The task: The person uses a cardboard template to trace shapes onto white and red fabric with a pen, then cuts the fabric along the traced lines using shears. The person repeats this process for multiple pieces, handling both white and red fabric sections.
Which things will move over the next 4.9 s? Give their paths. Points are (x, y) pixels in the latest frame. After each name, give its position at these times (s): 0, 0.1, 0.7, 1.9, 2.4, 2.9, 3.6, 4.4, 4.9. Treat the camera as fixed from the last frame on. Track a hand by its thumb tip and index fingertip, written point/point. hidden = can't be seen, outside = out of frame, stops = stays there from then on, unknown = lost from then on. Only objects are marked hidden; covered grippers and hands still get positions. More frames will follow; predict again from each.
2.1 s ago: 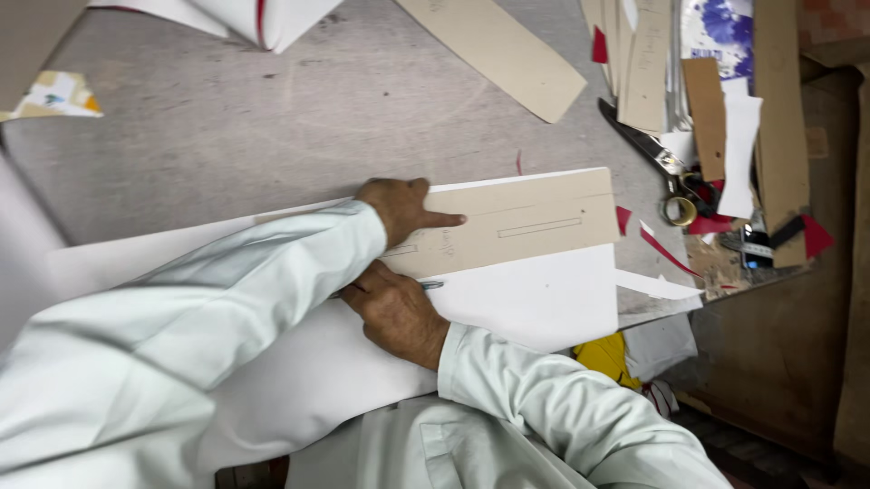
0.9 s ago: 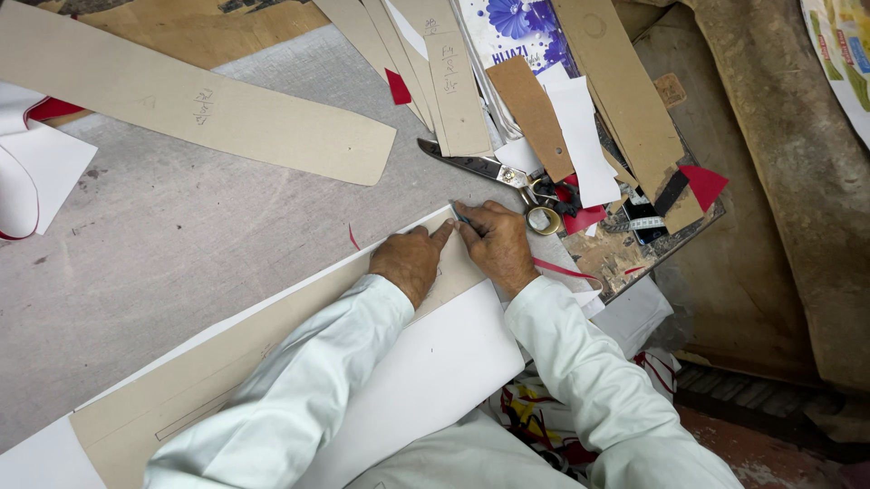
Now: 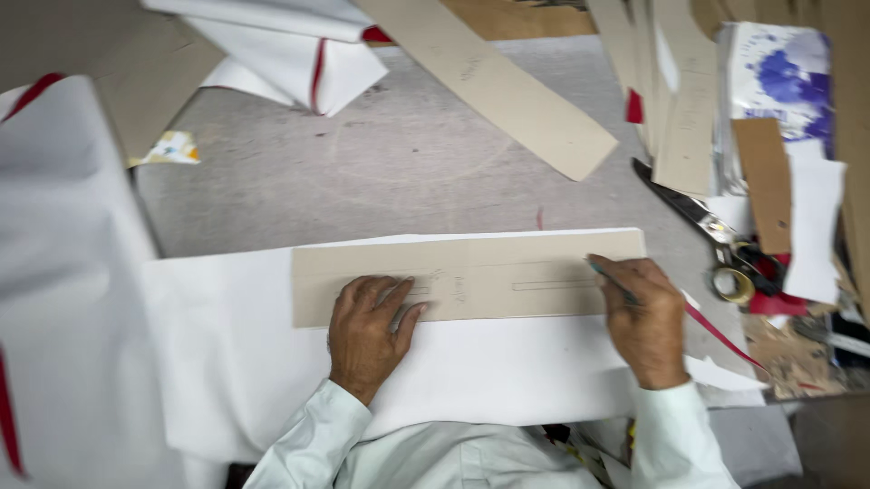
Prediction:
wide cardboard template with slots: (465, 281) (465, 281) (465, 281) (432, 286) (578, 212) (303, 129) outside (75, 147) (75, 147)
teal pen-shaped cutter: (614, 283) (475, 245) (363, 249) (638, 285) (825, 353) (505, 212) (498, 251) (522, 225) (493, 299)
wide white-and-red fabric piece: hidden hidden hidden hidden (435, 289) (435, 289) (435, 289) (336, 98) outside
left hand: (432, 312)/(417, 284) (406, 315)/(379, 287) (405, 331)/(378, 310) (379, 339)/(383, 310) (368, 286)/(341, 233) (349, 257)/(322, 211) (5, 77)/outside (246, 29)/outside (247, 275)/(243, 216)
right hand: (599, 285)/(589, 259) (463, 258)/(444, 241) (336, 256)/(316, 248) (601, 287)/(646, 266) (791, 308)/(792, 311) (482, 162)/(488, 146) (469, 287)/(480, 235) (481, 194)/(499, 172) (501, 293)/(494, 276)

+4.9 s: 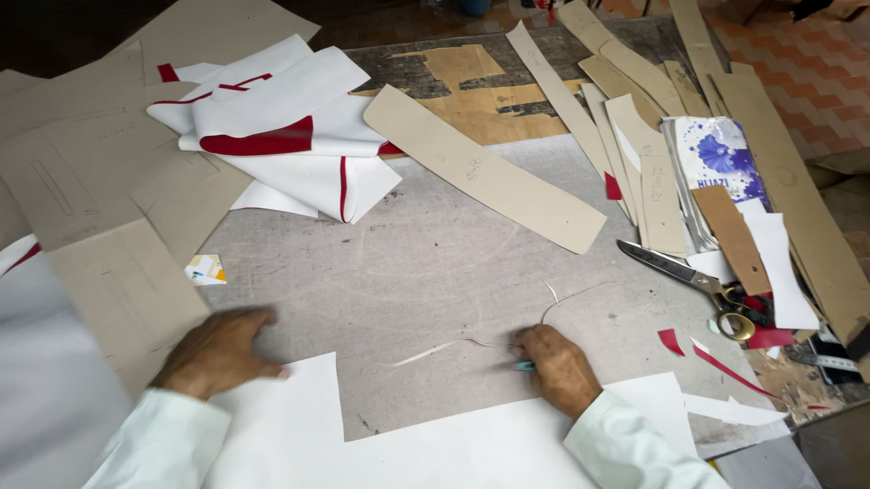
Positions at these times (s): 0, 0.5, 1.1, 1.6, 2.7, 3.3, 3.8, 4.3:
narrow cardboard template with printed back: (568, 115) (568, 115) (568, 115) (568, 115) (549, 95) (375, 373) (478, 364) (487, 346)
teal pen-shaped cutter: (527, 365) (682, 418) (680, 344) (650, 337) (568, 118) (440, 390) (555, 388) (709, 385)
large white fabric sheet: (435, 455) (421, 466) (430, 411) (463, 395) (484, 410) (484, 410) (484, 410) (474, 430)
small red fabric scrap: (612, 187) (612, 187) (612, 187) (612, 187) hidden (576, 327) (664, 393) (664, 393)
left hand: (284, 378)/(272, 317) (242, 414)/(226, 398) (245, 321)/(234, 322) (229, 423)/(141, 396) (388, 377)/(322, 331) (374, 396)/(314, 347) (296, 397)/(278, 385) (266, 432)/(251, 445)
right hand: (533, 358)/(524, 343) (634, 414)/(667, 410) (671, 330)/(686, 330) (645, 328)/(670, 308) (547, 116)/(576, 108) (442, 396)/(414, 354) (539, 396)/(514, 362) (678, 388)/(693, 375)

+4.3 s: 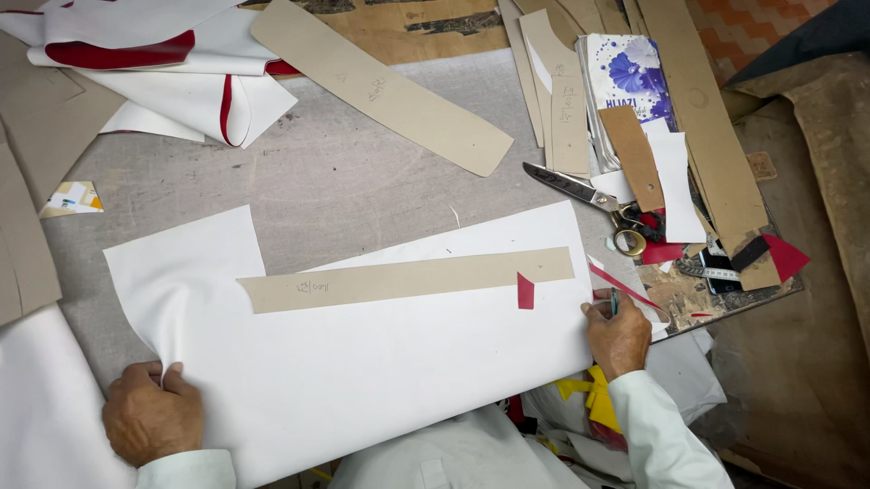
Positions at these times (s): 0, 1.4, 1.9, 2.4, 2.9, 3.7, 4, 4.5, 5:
narrow cardboard template with printed back: (411, 278) (390, 286) (399, 283) (408, 279) (401, 275) stops
teal pen-shaped cutter: (614, 303) (556, 272) (558, 273) (559, 273) (568, 269) (261, 287) (338, 259) (429, 300) (283, 336)
large white fabric sheet: (367, 346) (346, 364) stops
left hand: (175, 366)/(159, 379) (266, 345)/(271, 324) (262, 339)/(271, 322) (319, 327)/(310, 311) (318, 318)/(313, 304) (325, 314)/(319, 321) (323, 317)/(314, 314) (278, 307)/(298, 305) (272, 299)/(335, 295)
right hand: (587, 307)/(603, 294) (554, 268)/(555, 243) (556, 269)/(551, 247) (558, 264)/(550, 254) (565, 264)/(559, 255) (255, 290)/(243, 286) (309, 266)/(300, 272) (404, 331)/(397, 285) (282, 342)/(269, 320)

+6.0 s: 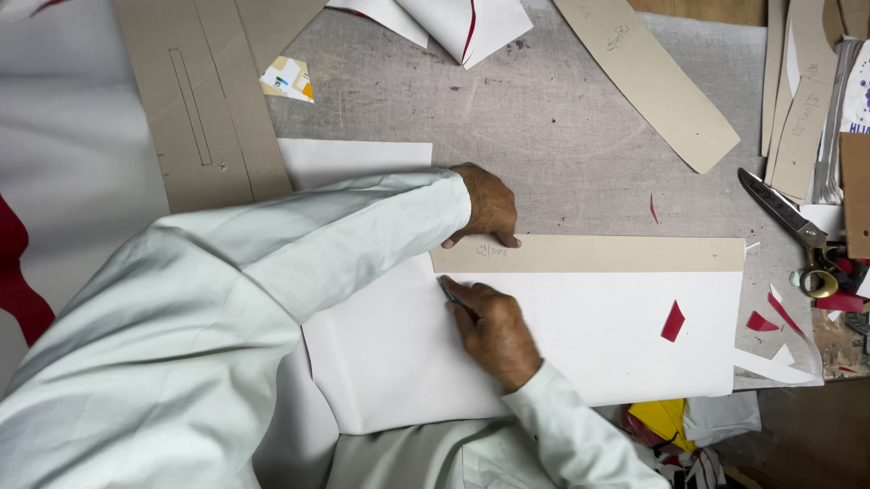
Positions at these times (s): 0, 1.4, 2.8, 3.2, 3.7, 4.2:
narrow cardboard template with printed back: (587, 254) (587, 254) (558, 249) (543, 242) stops
teal pen-shaped cutter: (462, 306) (652, 282) (787, 276) (783, 248) outside outside
large brass-handled shears: (807, 234) (807, 234) (807, 234) (775, 240) outside outside
left hand: (444, 236)/(508, 250) (596, 252)/(615, 258) (645, 271)/(662, 242) (564, 275)/(560, 244) (545, 271)/(539, 245) (558, 269)/(556, 248)
right hand: (450, 303)/(441, 275) (617, 291)/(595, 275) (776, 282)/(772, 262) (774, 247)/(799, 227) outside outside

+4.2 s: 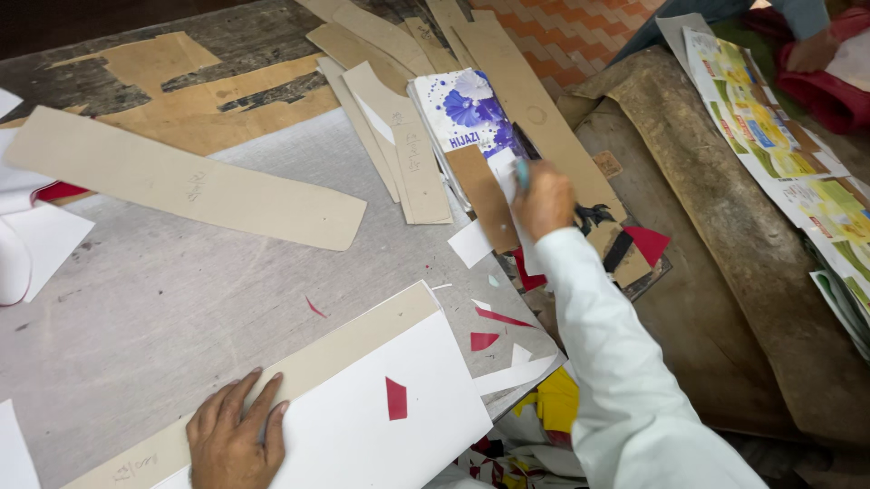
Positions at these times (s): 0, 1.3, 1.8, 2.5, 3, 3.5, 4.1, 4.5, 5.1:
narrow cardboard template with printed back: (258, 386) (248, 481) (294, 447) (279, 434) (297, 428) (300, 421) (279, 438) stops
teal pen-shaped cutter: (522, 175) (402, 424) (534, 351) (469, 344) (466, 349) (468, 347) (535, 329) (478, 341) (492, 399)
left hand: (282, 404)/(277, 381) outside outside outside outside outside/(225, 488) outside (413, 372)/(434, 347) (417, 362)/(438, 338)
right hand: (509, 168)/(511, 154) (394, 415)/(395, 384) (516, 339)/(520, 321) (454, 349)/(459, 329) (452, 356)/(450, 330) (453, 352)/(455, 336) (517, 318)/(527, 301) (473, 352)/(470, 321) (487, 392)/(477, 369)

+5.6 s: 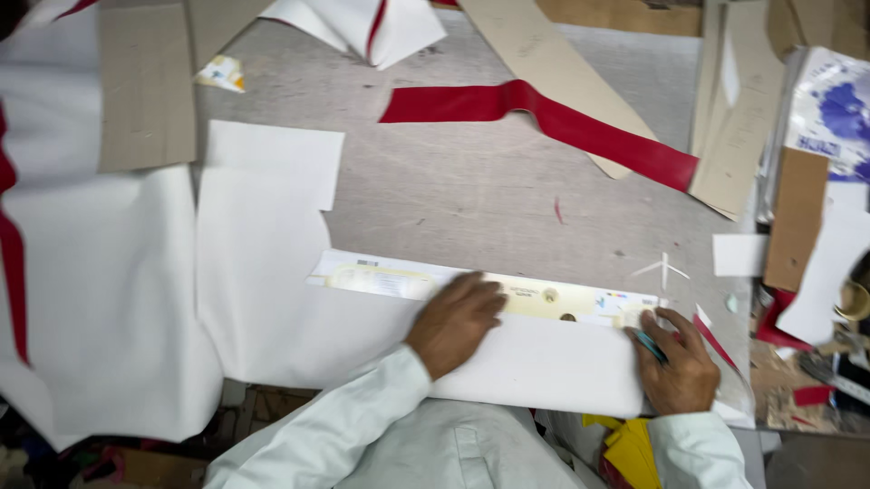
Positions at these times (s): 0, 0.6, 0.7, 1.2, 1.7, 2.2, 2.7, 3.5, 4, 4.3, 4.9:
teal pen-shaped cutter: (650, 346) (683, 340) (746, 290) (356, 243) (362, 222) (375, 252) (474, 259) (380, 311) (398, 314) (539, 336) (610, 353)
left hand: (496, 321)/(501, 300) (415, 352)/(404, 295) (418, 353)/(406, 294) (423, 356)/(412, 295) (422, 357)/(409, 296) (425, 356)/(411, 308) (415, 348)/(408, 296) (430, 287)/(420, 273) (408, 288)/(432, 291) (410, 288)/(414, 291) (504, 300)/(521, 306)
right hand: (633, 333)/(646, 316) (666, 319)/(679, 317) (693, 285)/(713, 276) (347, 269)/(325, 270) (353, 259)/(334, 261) (365, 259)/(358, 252) (445, 258)/(428, 249) (356, 311)/(328, 291) (374, 320)/(351, 297) (515, 336)/(493, 318) (603, 357)/(580, 331)

